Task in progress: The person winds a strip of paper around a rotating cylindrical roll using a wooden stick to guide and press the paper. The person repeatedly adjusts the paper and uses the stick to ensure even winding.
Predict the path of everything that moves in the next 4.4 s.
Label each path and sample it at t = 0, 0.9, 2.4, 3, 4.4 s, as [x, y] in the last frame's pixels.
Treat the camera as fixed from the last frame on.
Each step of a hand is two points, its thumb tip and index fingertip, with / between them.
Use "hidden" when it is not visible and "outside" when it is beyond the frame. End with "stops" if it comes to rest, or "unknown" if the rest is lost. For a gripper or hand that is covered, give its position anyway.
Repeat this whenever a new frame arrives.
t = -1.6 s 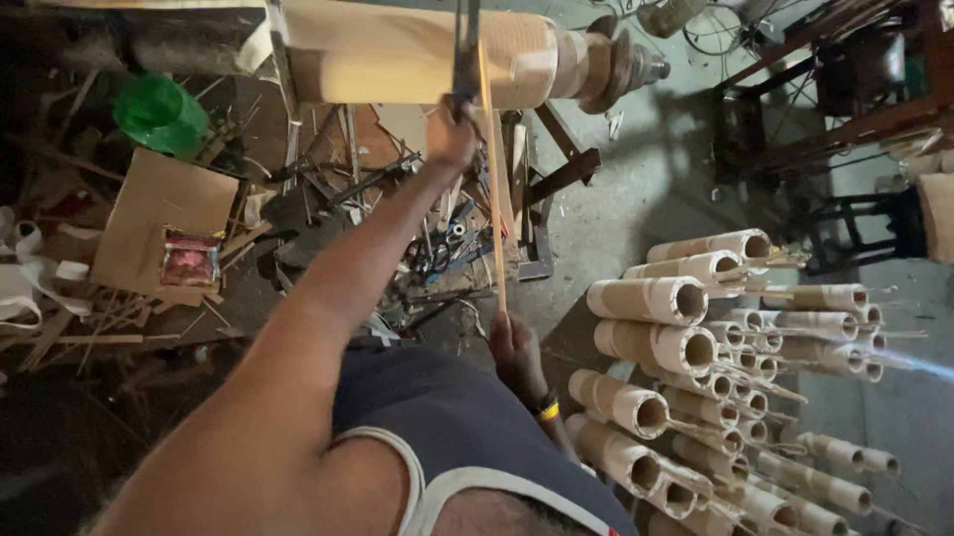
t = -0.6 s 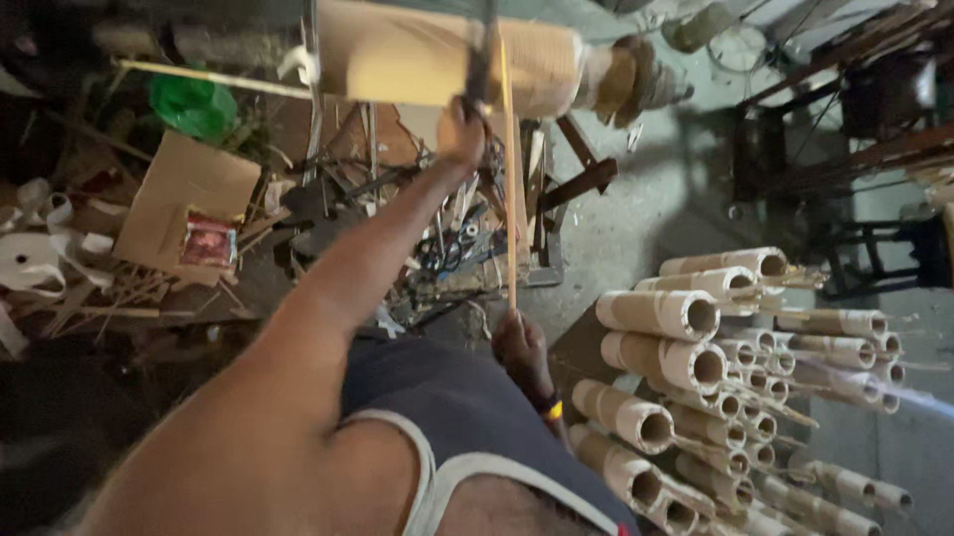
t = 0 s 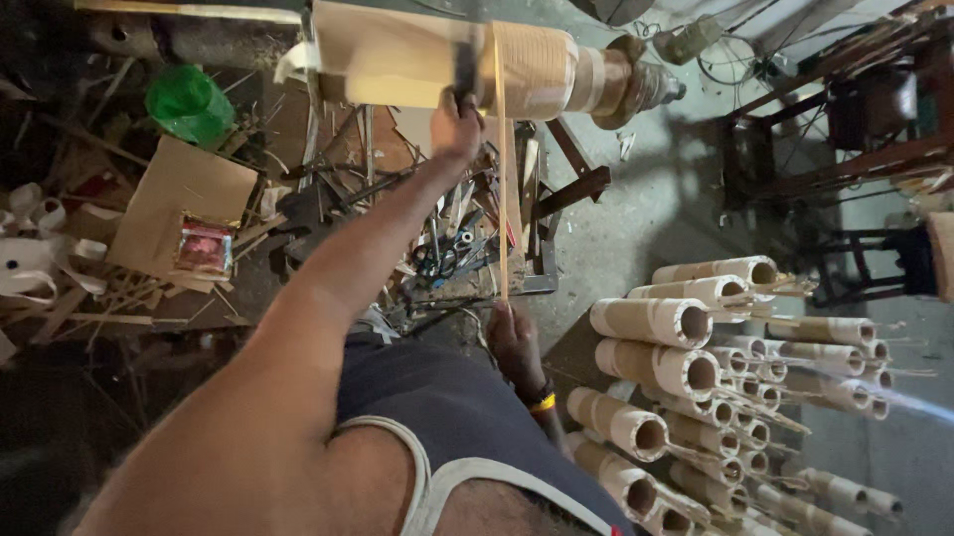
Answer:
dark slotted flat metal bar: [464, 63] [480, 79] [456, 66] [449, 60] [438, 59]
long thin tan strip: [502, 167] [500, 182] [493, 170] [491, 170] [482, 173]
left hand: [476, 86]/[468, 78] [476, 104]/[469, 100] [468, 101]/[461, 101] [463, 97]/[460, 102] [455, 92]/[450, 97]
right hand: [502, 304]/[493, 321] [500, 306]/[491, 328] [494, 296]/[487, 318] [494, 297]/[487, 317] [480, 307]/[476, 330]

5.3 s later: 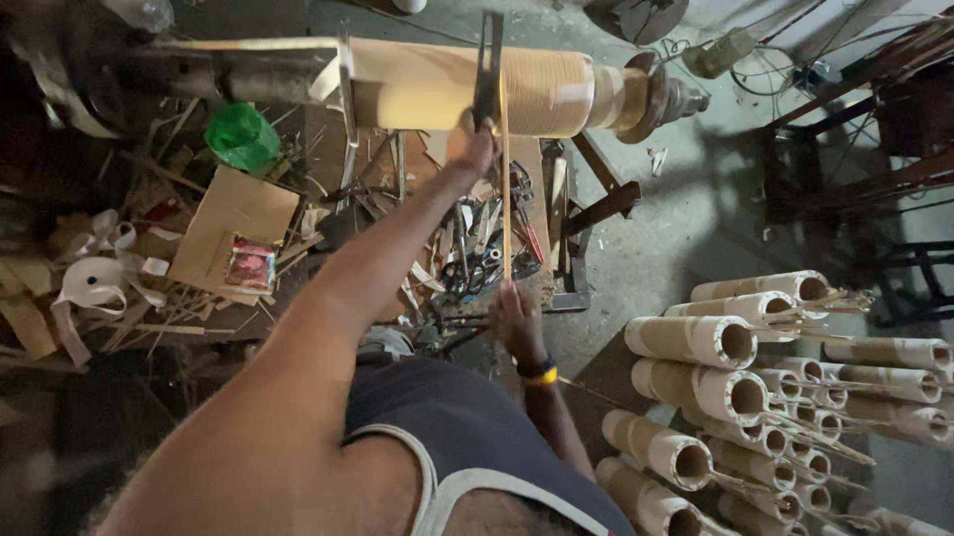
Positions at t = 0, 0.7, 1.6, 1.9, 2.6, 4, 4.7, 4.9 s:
dark slotted flat metal bar: [487, 80] [464, 87] [483, 88] [459, 85] [480, 94] [445, 98] [478, 95] [478, 100]
long thin tan strip: [505, 179] [503, 187] [505, 182] [503, 192] [504, 213] [501, 206] [499, 214] [499, 221]
left hand: [494, 110]/[493, 104] [476, 112]/[455, 103] [486, 122]/[485, 109] [475, 115]/[473, 118] [485, 129]/[481, 125] [468, 131]/[464, 118] [483, 136]/[482, 140] [476, 139]/[473, 143]
right hand: [506, 278]/[498, 297] [505, 320]/[502, 339] [510, 300]/[504, 318] [507, 327]/[504, 344] [507, 338]/[499, 344] [506, 350]/[495, 358] [504, 355]/[499, 370] [504, 361]/[499, 386]

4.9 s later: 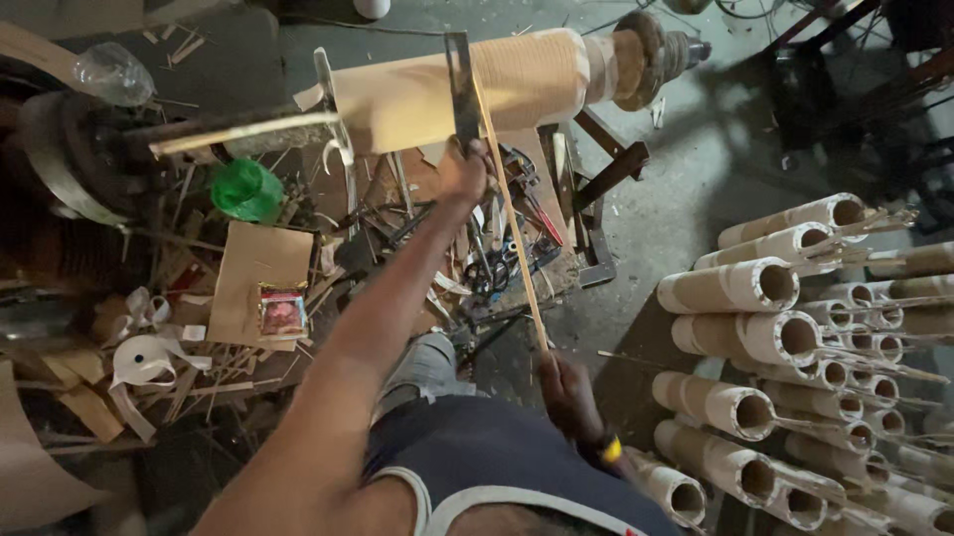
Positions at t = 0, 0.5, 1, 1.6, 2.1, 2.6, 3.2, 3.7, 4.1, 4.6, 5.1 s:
dark slotted flat metal bar: [464, 98] [412, 113] [448, 108] [422, 95] [452, 85] [433, 96] [438, 90] [440, 95] [423, 94] [442, 89] [416, 91]
long thin tan strip: [510, 216] [488, 222] [495, 216] [494, 192] [492, 191] [487, 179] [489, 172] [489, 183] [477, 166] [487, 185] [483, 186]
left hand: [470, 139]/[468, 143] [435, 128]/[430, 128] [455, 144]/[449, 138] [436, 120]/[435, 119] [465, 128]/[458, 123] [436, 119]/[432, 115] [449, 126]/[455, 131] [450, 116]/[445, 116] [446, 127]/[424, 118] [454, 125]/[449, 127] [430, 122]/[425, 117]
right hand: [544, 355]/[544, 380] [505, 348]/[501, 353] [521, 341]/[509, 355] [526, 337]/[520, 363] [524, 346]/[523, 366] [520, 305]/[513, 327] [523, 303]/[518, 323] [525, 335]/[521, 362] [507, 275]/[498, 294] [519, 317]/[515, 340] [513, 345]/[515, 359]

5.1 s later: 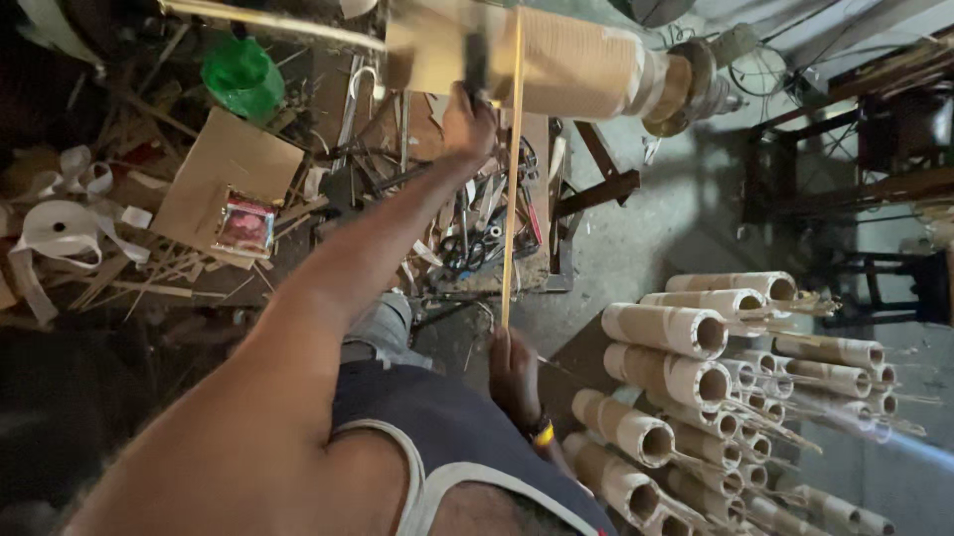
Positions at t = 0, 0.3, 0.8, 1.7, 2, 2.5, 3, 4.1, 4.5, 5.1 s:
dark slotted flat metal bar: [475, 54] [501, 57] [483, 60] [487, 57] [495, 41] [464, 38] [492, 61] [499, 55] [467, 49] [471, 38]
long thin tan strip: [513, 171] [511, 168] [512, 172] [512, 150] [508, 171] [508, 167] [506, 163] [514, 176] stops
left hand: [479, 89]/[474, 83] [504, 93]/[497, 91] [486, 93]/[482, 85] [495, 78]/[494, 98] [493, 67]/[482, 68] [481, 91]/[471, 83] [487, 114]/[490, 111] [504, 88]/[499, 95] [480, 69]/[473, 73] [480, 69]/[479, 71]
right hand: [496, 334]/[492, 348] [500, 294]/[489, 318] [502, 329]/[494, 343] [508, 272]/[494, 294] [502, 305]/[491, 329] [501, 302]/[492, 321] [501, 282]/[492, 306] [498, 333]/[498, 346] [500, 341]/[499, 357] [500, 333]/[498, 343]

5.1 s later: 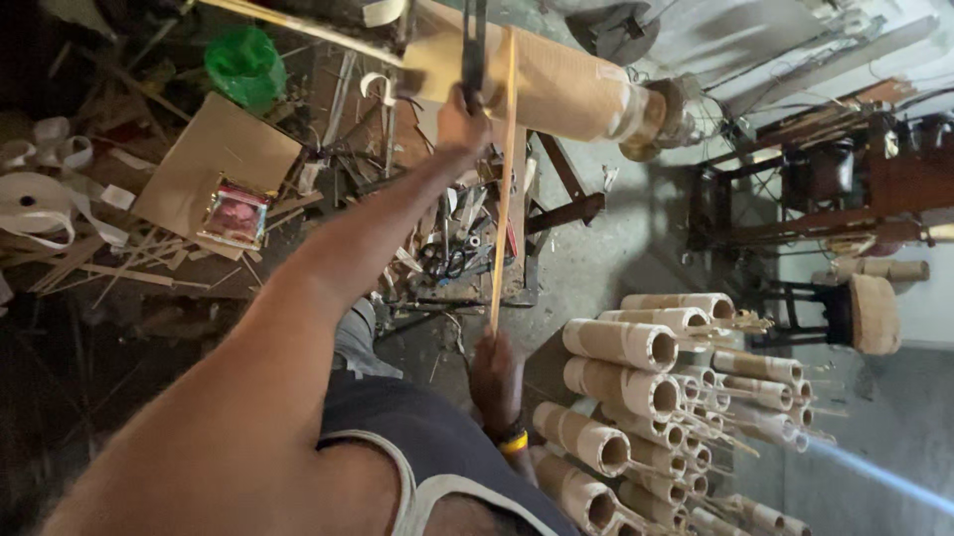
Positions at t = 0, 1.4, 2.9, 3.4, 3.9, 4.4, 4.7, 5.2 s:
dark slotted flat metal bar: [473, 51] [490, 69] [490, 60] [462, 59] [486, 61] [482, 62] [458, 58] [481, 67]
long thin tan strip: [505, 185] [497, 187] [497, 176] [497, 162] [493, 169] [489, 171] [491, 158] [491, 170]
left hand: [479, 80]/[476, 82] [479, 109]/[479, 115] [485, 101]/[480, 98] [473, 97]/[469, 100] [482, 96]/[479, 96] [477, 96]/[476, 98] [476, 90]/[472, 93] [484, 102]/[478, 99]
right hand: [487, 334]/[483, 345] [486, 326]/[475, 353] [486, 302]/[478, 331] [483, 300]/[470, 326] [482, 294]/[470, 320] [478, 294]/[469, 316] stops

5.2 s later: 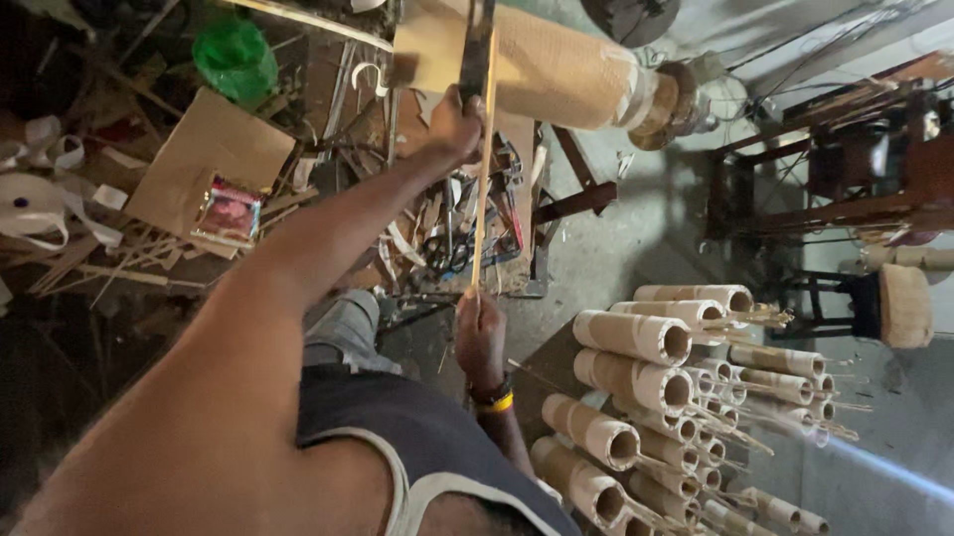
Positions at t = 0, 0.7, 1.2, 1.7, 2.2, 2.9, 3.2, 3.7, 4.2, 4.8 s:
dark slotted flat metal bar: [475, 54] [469, 54] [422, 61] [446, 75] [450, 68] [447, 70] [419, 47] [445, 62] [441, 56] [451, 58]
long thin tan strip: [484, 164] [480, 157] [463, 156] [464, 159] [466, 164] [462, 162] [458, 164] [459, 157] [462, 146] [463, 155]
left hand: [479, 90]/[473, 88] [459, 96]/[459, 88] [431, 98]/[428, 85] [435, 124]/[440, 108] [451, 98]/[451, 107] [444, 89]/[441, 93] [432, 85]/[428, 89] [446, 97]/[443, 103] [437, 99]/[436, 105] [456, 97]/[451, 100]
right hand: [473, 292]/[461, 312] [472, 283]/[458, 304] [452, 288]/[441, 309] [453, 281]/[445, 302] [452, 283]/[444, 295] [447, 287]/[436, 304] [442, 280]/[431, 301] [443, 277]/[432, 292] [449, 266]/[437, 286] [449, 269]/[437, 294]

